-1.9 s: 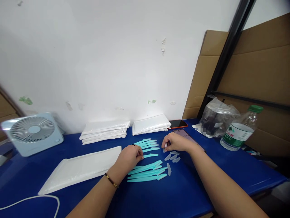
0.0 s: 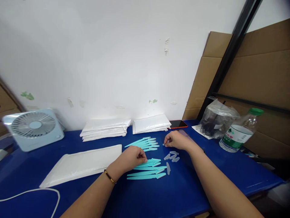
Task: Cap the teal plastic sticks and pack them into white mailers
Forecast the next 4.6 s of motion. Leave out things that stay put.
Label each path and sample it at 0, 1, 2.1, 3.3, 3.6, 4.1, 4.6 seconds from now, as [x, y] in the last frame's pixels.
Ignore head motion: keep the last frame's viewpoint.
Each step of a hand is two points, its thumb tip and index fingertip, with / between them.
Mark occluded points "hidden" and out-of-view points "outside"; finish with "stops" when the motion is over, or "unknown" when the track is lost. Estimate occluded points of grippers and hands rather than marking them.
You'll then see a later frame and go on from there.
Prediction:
teal plastic stick: [147, 169] [147, 169] [147, 169] [147, 169] [147, 169] [145, 160] [144, 156]
clear plastic cap: hidden hidden hidden hidden [173, 150] [166, 147] [169, 151]
left hand: [148, 161]/[145, 164] [148, 165]/[146, 161] [145, 153]/[144, 153] [146, 158]/[145, 158] [148, 157]/[147, 154] [144, 162]/[144, 161] [140, 155]/[144, 157]
right hand: [166, 146]/[165, 146] [168, 160]/[165, 155] [154, 153]/[154, 151] [159, 157]/[158, 155] [165, 145]/[165, 143] [169, 150]/[166, 148] [170, 151]/[166, 148]

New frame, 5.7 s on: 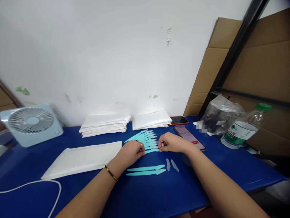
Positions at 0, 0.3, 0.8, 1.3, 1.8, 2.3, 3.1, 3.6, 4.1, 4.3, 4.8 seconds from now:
teal plastic stick: [146, 173] [146, 173] [146, 173] [146, 173] [146, 173] [146, 173] [148, 169] [146, 162] stops
teal plastic stick: [146, 169] [146, 169] [145, 157] [145, 155] [146, 155] [144, 154] [148, 153] stops
clear plastic cap: [175, 165] [175, 165] [175, 165] [175, 165] [175, 165] [175, 165] [172, 168] [166, 163] [165, 161] [163, 153] [163, 143]
clear plastic cap: [168, 165] [168, 165] [166, 155] [163, 153] [159, 152] [156, 153] hidden hidden hidden hidden hidden
left hand: [144, 153]/[144, 154] [146, 153]/[146, 149] [146, 159]/[145, 159] [146, 156]/[145, 156] [146, 155]/[145, 157] [141, 155]/[142, 157] [150, 172]/[148, 169] [148, 164]/[146, 163] [146, 162]/[145, 162] stops
right hand: [161, 151]/[161, 151] [164, 155]/[161, 152] [168, 156]/[167, 154] [166, 155]/[166, 153] [166, 153]/[163, 154] [161, 155]/[160, 153] [178, 170]/[171, 165] [172, 167]/[166, 161] [171, 162]/[167, 159] [171, 157]/[168, 156] [170, 141]/[161, 144]

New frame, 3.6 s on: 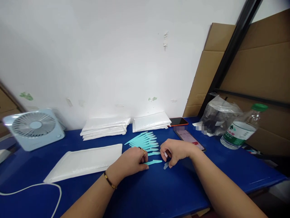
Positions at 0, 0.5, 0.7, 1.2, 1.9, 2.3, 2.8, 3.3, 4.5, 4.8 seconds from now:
bunch of teal plastic sticks: [145, 142] [145, 142] [145, 142] [145, 142] [145, 142] [145, 142] [145, 142] [149, 146] [144, 145] [154, 161]
clear plastic cap: [166, 165] [165, 162] [163, 155] [163, 145] [165, 146] [162, 158] [155, 158] hidden hidden hidden
left hand: [148, 166]/[146, 165] [146, 164]/[145, 164] [146, 164]/[145, 164] [146, 164]/[145, 164] [146, 164]/[144, 165] [147, 163]/[146, 163] [148, 162]/[147, 157] [150, 160]/[143, 136] [152, 146]/[148, 150] [166, 167]/[154, 168]
right hand: [172, 168]/[166, 162] [171, 164]/[167, 160] [170, 158]/[168, 158] [169, 143]/[161, 146] [168, 145]/[168, 146] [166, 161]/[165, 158] [160, 158]/[159, 159] [161, 162]/[152, 132] [141, 133]/[137, 132] [148, 157]/[146, 156]

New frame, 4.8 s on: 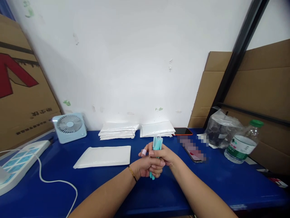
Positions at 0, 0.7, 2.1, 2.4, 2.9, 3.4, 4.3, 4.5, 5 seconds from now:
white bubble mailer: [104, 156] [104, 156] [138, 155] [143, 149] [147, 166] [152, 166] stops
bunch of teal plastic sticks: [156, 155] [182, 162] [180, 142] [179, 136] [179, 126] [167, 127] [161, 129] [162, 129] hidden
left hand: [166, 164]/[156, 164] [176, 197]/[170, 185] [138, 159]/[142, 144] [146, 149]/[147, 135] [148, 154]/[160, 162] [150, 146]/[160, 151] [157, 161]/[159, 149] [156, 161]/[159, 148] [155, 158]/[158, 147]
right hand: [152, 153]/[151, 154] [176, 152]/[179, 163] [178, 134]/[176, 139] [178, 128]/[176, 134] [177, 118]/[176, 124] [159, 129]/[157, 131] [157, 120]/[152, 130] [158, 118]/[154, 119] [159, 122]/[154, 127]

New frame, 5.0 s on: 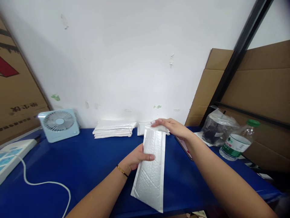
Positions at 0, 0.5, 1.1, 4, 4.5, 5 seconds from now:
white bubble mailer: [151, 167] [148, 162] [138, 160] [118, 123] stops
white bubble mailer: [145, 126] [145, 126] [145, 126] [158, 127] [161, 128] [164, 155]
left hand: [155, 159]/[157, 147] [153, 151]/[152, 143] [157, 168]/[160, 152] [149, 137]/[150, 127] [149, 130]/[149, 130] [150, 168]/[151, 144]
right hand: [159, 120]/[154, 125] [164, 133]/[165, 134] [160, 161]/[159, 156] unknown

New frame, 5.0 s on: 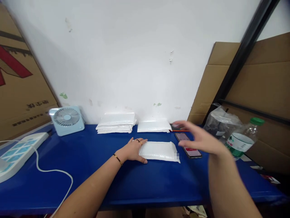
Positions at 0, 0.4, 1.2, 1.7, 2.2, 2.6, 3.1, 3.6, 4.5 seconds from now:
white bubble mailer: [159, 151] [146, 145] [135, 139] [125, 135] [124, 134] [112, 142] [104, 143] stops
bunch of teal plastic sticks: hidden hidden [155, 148] [148, 150] [147, 150] [151, 150] [152, 156] [150, 159] [150, 159]
left hand: [145, 163]/[148, 141] [134, 149]/[139, 141] [124, 136]/[133, 129] [120, 127]/[126, 120] [106, 129]/[115, 118] [102, 146]/[106, 130] [146, 164]/[148, 151] [141, 145]/[141, 146] [146, 147]/[144, 147]
right hand: [179, 139]/[176, 125] [161, 158]/[154, 139] [152, 159]/[149, 139] [146, 158]/[146, 141] [147, 158]/[145, 143] [166, 141]/[161, 137] [164, 153]/[161, 151] [151, 144]/[152, 143] [159, 146]/[159, 144]

